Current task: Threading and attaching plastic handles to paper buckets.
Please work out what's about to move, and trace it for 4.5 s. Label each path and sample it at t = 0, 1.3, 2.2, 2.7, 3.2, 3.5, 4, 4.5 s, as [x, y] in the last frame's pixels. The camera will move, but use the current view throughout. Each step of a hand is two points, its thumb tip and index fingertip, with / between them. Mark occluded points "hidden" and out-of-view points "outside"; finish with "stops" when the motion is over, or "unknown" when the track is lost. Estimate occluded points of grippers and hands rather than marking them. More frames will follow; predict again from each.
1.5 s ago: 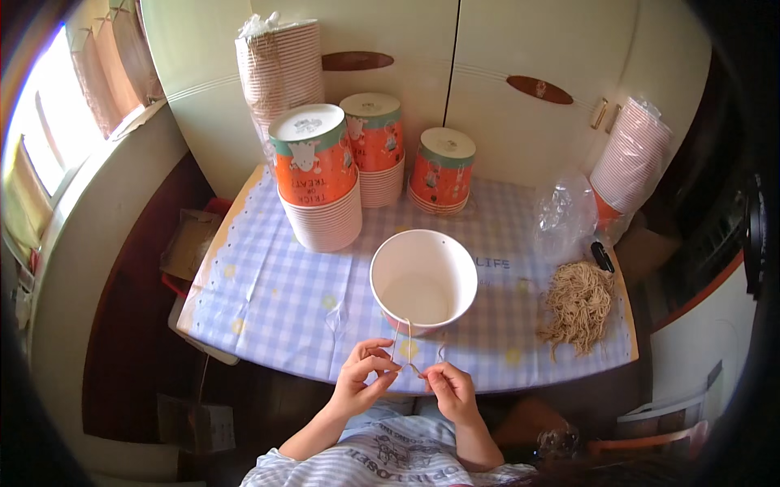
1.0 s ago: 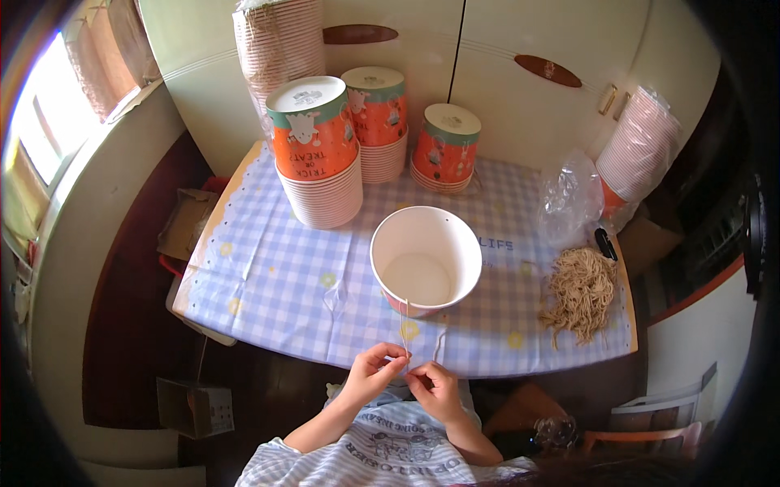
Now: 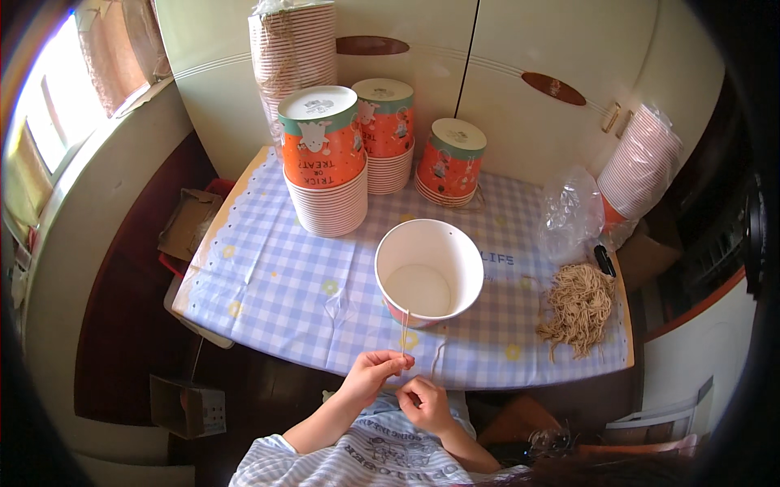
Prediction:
orange Halloween paper bucket: [429, 272] [429, 272] [429, 271] [432, 274] [449, 313] [448, 319] stops
piece of twine for a handle: [403, 348] [392, 363] [388, 367] [457, 382] [481, 416] [484, 405] [448, 377] [461, 326]
left hand: [401, 360]/[409, 360] [401, 313]/[407, 317] [384, 310]/[385, 302] [382, 297]/[392, 288] [475, 363]/[481, 352] [470, 405]/[474, 390] [421, 375]/[430, 365] [395, 309]/[405, 294]
right hand: [398, 393]/[403, 394] [387, 415]/[389, 413] [378, 424]/[376, 418] [501, 446]/[488, 453] [548, 389]/[534, 394] [562, 379]/[541, 390] [511, 395]/[481, 379] [443, 324]/[457, 313]

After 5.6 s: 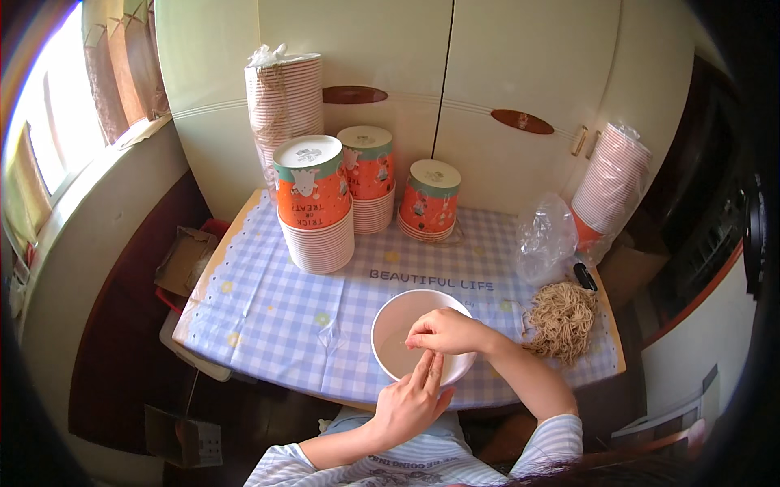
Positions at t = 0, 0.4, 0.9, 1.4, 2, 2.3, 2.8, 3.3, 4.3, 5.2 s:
piece of twine for a handle: [414, 343] [402, 360] [386, 343] [385, 343] [376, 345] [391, 352] [401, 350] [398, 337] [412, 338] [444, 335]
left hand: [448, 389]/[434, 352] [380, 371]/[357, 339] [366, 358]/[363, 335] [365, 356]/[366, 335] [365, 353]/[365, 348] [380, 366]/[381, 360] [358, 352]/[361, 356] [386, 348]/[388, 337] [383, 349]/[383, 346] [390, 362]/[382, 348]
right hand: [409, 341]/[413, 343] [388, 337]/[391, 337] [380, 342]/[379, 340] [378, 343]/[375, 340] [380, 344]/[374, 341] [400, 355]/[396, 350] [411, 347]/[404, 338] [408, 341]/[392, 329] [411, 365]/[413, 362] [392, 369]/[390, 345]

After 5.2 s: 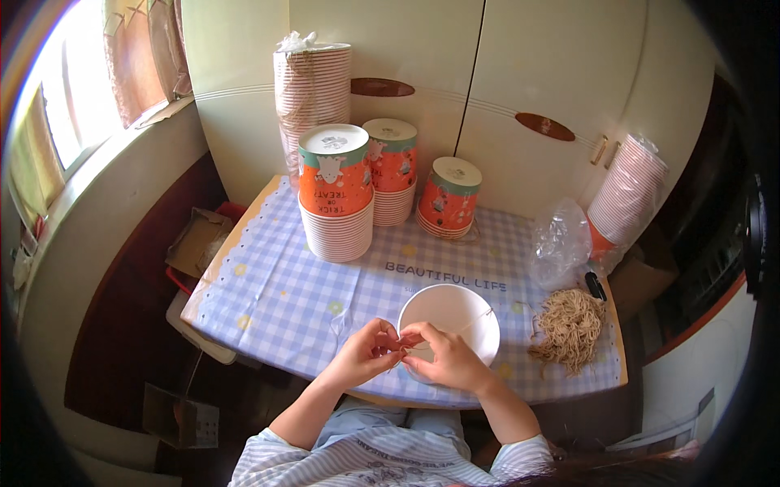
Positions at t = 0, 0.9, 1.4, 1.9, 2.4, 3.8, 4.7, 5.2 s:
right hand: [404, 362]/[404, 337] [408, 347]/[414, 331] [407, 347]/[414, 331] [408, 348]/[412, 333] [407, 348]/[412, 334] [405, 354]/[408, 345] [407, 344]/[410, 341] [410, 340]/[413, 339]

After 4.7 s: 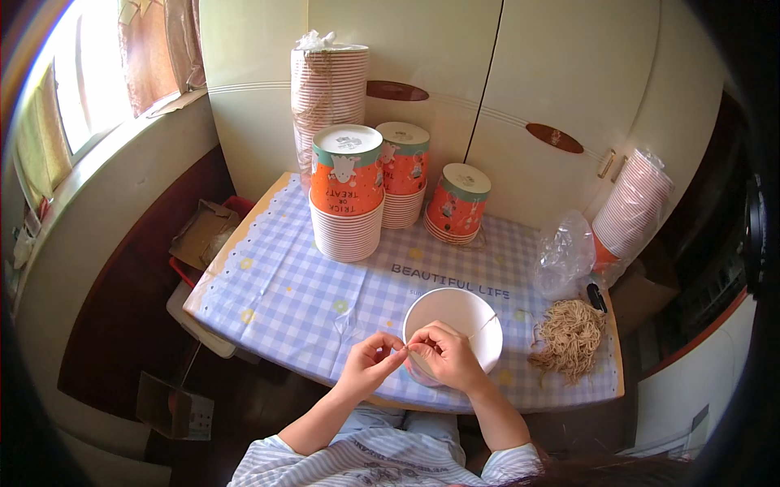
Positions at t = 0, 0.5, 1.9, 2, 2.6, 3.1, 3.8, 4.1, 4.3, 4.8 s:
piece of twine for a handle: [473, 334] [474, 334] [472, 335] [472, 335] [473, 333] [475, 332] [462, 368] [475, 377] stops
left hand: [404, 353]/[402, 350] [392, 349]/[391, 350] [401, 340]/[399, 339] [400, 341]/[398, 338] [407, 355]/[408, 345] [406, 353]/[407, 349] [397, 368]/[396, 363] [402, 374]/[401, 369] [401, 374]/[401, 369] [405, 372]/[408, 373]
right hand: [411, 345]/[414, 342] [414, 341]/[417, 340] [417, 349]/[418, 350] [417, 348]/[418, 349] [414, 344]/[421, 327] [421, 342]/[433, 328] [404, 406]/[407, 390] [415, 395]/[416, 388] stops

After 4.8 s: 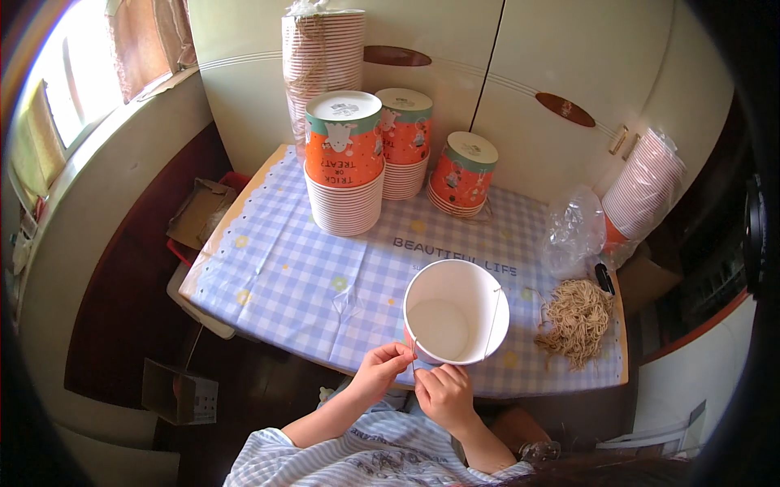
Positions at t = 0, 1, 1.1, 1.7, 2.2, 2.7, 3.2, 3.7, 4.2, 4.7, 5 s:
orange Halloween paper bucket: [456, 313] [447, 301] [445, 300] [445, 299] [448, 297] [449, 295] [444, 298] [412, 337] [427, 324] [486, 190] [490, 146]
piece of twine for a handle: [480, 363] [484, 343] [481, 345] [469, 352] [467, 349] [470, 346] [486, 351] [415, 332] [449, 275] hidden hidden
left hand: [408, 355]/[411, 356] [410, 340]/[415, 342] [412, 341]/[418, 341] [412, 337]/[408, 340] [414, 329]/[409, 333] [414, 331]/[407, 329] [403, 328]/[406, 316] [365, 314]/[362, 305] [376, 322]/[387, 260] [409, 289]/[404, 252] [425, 282]/[422, 260]
right hand: [420, 378]/[422, 378] [446, 365]/[450, 365] [440, 366]/[444, 362] [413, 364]/[418, 364] [415, 361]/[423, 369] [416, 361]/[425, 365] [448, 371]/[462, 361] [449, 379]/[460, 345] [474, 336]/[492, 318] [543, 184]/[542, 177] [529, 121]/[527, 118]

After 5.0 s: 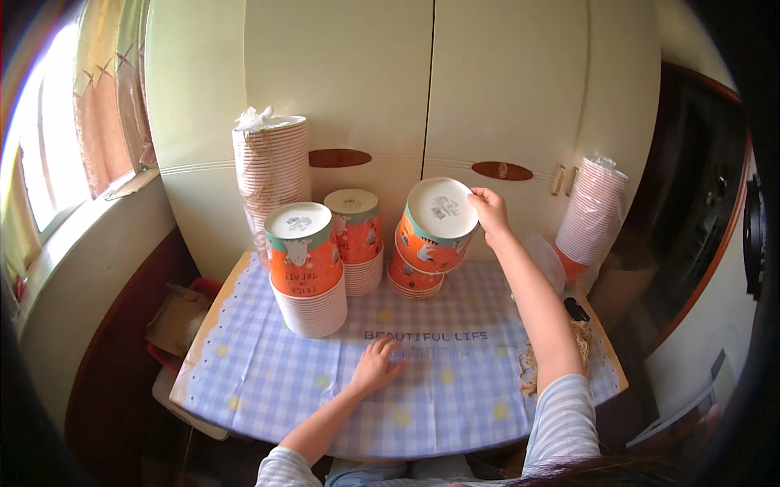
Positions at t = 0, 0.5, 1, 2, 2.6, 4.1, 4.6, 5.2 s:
orange Halloween paper bucket: [436, 226] [423, 229] [423, 242] [420, 253] [417, 251] [427, 285] stops
short stack of orange buckets with twine handles: [416, 275] [416, 275] [416, 275] [416, 275] [416, 275] [429, 296] stops
right hand: [467, 194]/[466, 190] [448, 199]/[448, 198] [447, 214]/[446, 213] [443, 225]/[442, 224] [435, 282]/[440, 278] [441, 334]/[441, 330] stops

